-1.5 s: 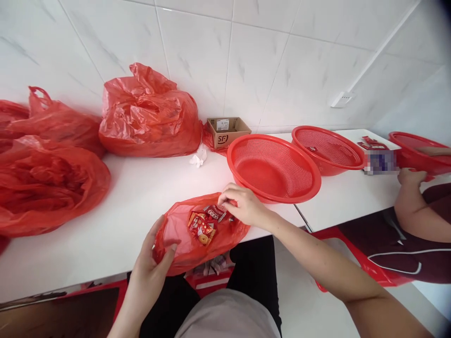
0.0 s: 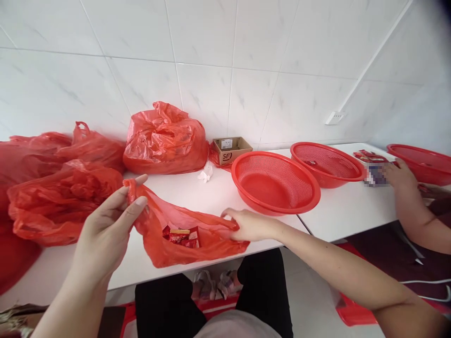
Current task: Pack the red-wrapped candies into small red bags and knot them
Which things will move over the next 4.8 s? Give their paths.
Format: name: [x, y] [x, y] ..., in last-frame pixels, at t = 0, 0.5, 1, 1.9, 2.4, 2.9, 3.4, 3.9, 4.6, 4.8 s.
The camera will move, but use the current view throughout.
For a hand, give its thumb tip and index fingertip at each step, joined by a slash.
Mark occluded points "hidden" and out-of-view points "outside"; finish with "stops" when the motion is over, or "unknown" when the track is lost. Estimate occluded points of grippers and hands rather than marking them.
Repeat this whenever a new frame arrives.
small red plastic bag: [187, 235] [186, 215] [197, 206] [184, 210] [195, 215] [198, 211] [200, 229] [200, 241] [205, 247] [205, 246]
left hand: [147, 197]/[142, 179] [137, 197]/[135, 182] [143, 153]/[151, 150] [192, 184]/[193, 193] [182, 181]/[188, 179] [174, 200]/[189, 198] [195, 193]/[196, 208] [191, 200]/[197, 209] [198, 210]/[204, 209] [198, 211]/[203, 221]
right hand: [231, 235]/[224, 220] [226, 169]/[223, 168] [230, 152]/[225, 140] [190, 168]/[188, 165] [195, 168]/[202, 181] [205, 166]/[209, 176] [191, 205]/[211, 169] [200, 233]/[200, 222] [204, 220]/[201, 215] [202, 219]/[198, 213]

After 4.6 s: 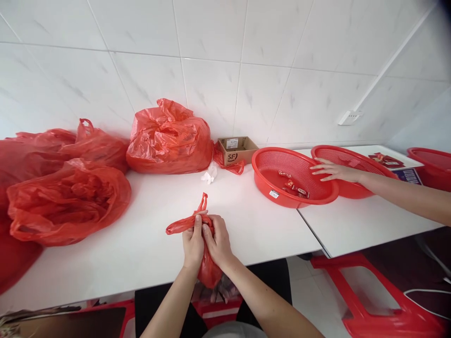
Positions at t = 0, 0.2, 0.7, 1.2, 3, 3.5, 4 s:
small red plastic bag: [207, 255] [207, 255] [203, 253] [210, 240] [185, 235] hidden hidden
left hand: [201, 215]/[207, 214] [201, 216]/[206, 227] [203, 212]/[202, 220] [206, 227]/[204, 226] [151, 217]/[144, 223] unknown
right hand: [206, 226]/[203, 220] [205, 225]/[201, 218] [226, 189]/[221, 204] [213, 219]/[210, 214] [216, 240]/[213, 244] [229, 246]/[228, 246] [227, 247]/[225, 247]

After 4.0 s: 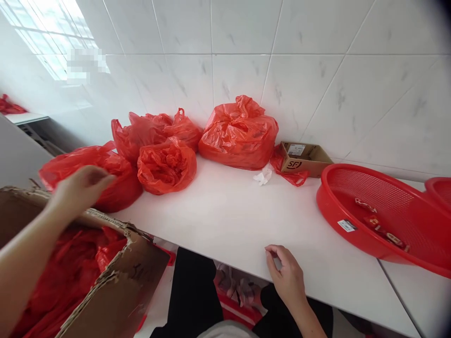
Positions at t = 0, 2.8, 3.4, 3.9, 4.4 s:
small red plastic bag: hidden [253, 257] [279, 233] [289, 236] [264, 233]
right hand: [269, 254]/[266, 253] [278, 243]/[274, 241] [326, 241]/[323, 240] [281, 241]/[281, 224] [304, 239]/[304, 227]

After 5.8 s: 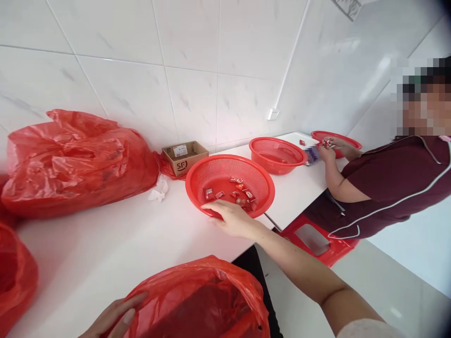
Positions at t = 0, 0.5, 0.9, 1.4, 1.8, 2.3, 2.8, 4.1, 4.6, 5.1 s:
red and white square candy packet: [209, 194] [209, 194] [197, 218] [177, 261] [184, 257] [183, 272] stops
small red and yellow candy: hidden hidden [221, 212] [221, 212] [221, 212] [221, 212] [206, 195] [172, 258] stops
dark red patterned snack packet: [243, 201] [243, 201] [243, 201] [243, 201] [243, 201] [243, 201] [243, 201] [210, 205] [183, 255] [188, 250]
right hand: [212, 217]/[203, 205] [215, 204]/[203, 193] [218, 199]/[211, 199] [181, 274]/[172, 263] [184, 275]/[179, 264] [219, 211]/[213, 204] [210, 196]/[201, 193] [215, 214]/[200, 200] [187, 265]/[180, 242] unknown

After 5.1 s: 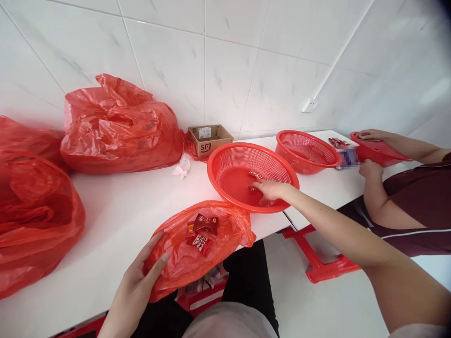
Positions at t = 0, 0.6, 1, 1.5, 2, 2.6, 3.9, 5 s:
small red plastic bag: [199, 244] [198, 245] [200, 243] [193, 251] [194, 250] [197, 247] [197, 246] [181, 256]
red candy bar with white label: [261, 197] [252, 202] [243, 208] [212, 243] [212, 232] [192, 257] stops
small red and white candy: [252, 191] [253, 193] [230, 194] [196, 242] hidden hidden hidden hidden
long red and gold candy: [256, 176] [256, 176] [256, 176] [256, 176] [256, 176] [259, 176] [209, 243] hidden
left hand: [168, 247]/[164, 230] [168, 250]/[163, 232] [171, 248]/[166, 230] [170, 249]/[166, 231] [170, 251]/[166, 232] [169, 251]/[164, 233] [170, 249]/[165, 231] [150, 255]/[144, 237]

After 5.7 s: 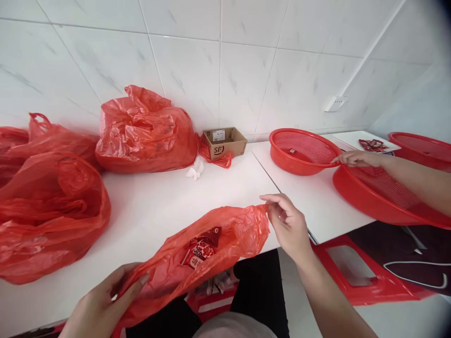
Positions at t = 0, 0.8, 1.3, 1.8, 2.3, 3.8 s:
small red plastic bag: [197, 258] [164, 248] [160, 246] [168, 230] [190, 225] [179, 232]
right hand: [267, 208]/[257, 204] [268, 182]/[257, 162] [182, 195]/[169, 181] [181, 190]/[181, 187] [178, 191]/[167, 183] [183, 199]/[183, 188]

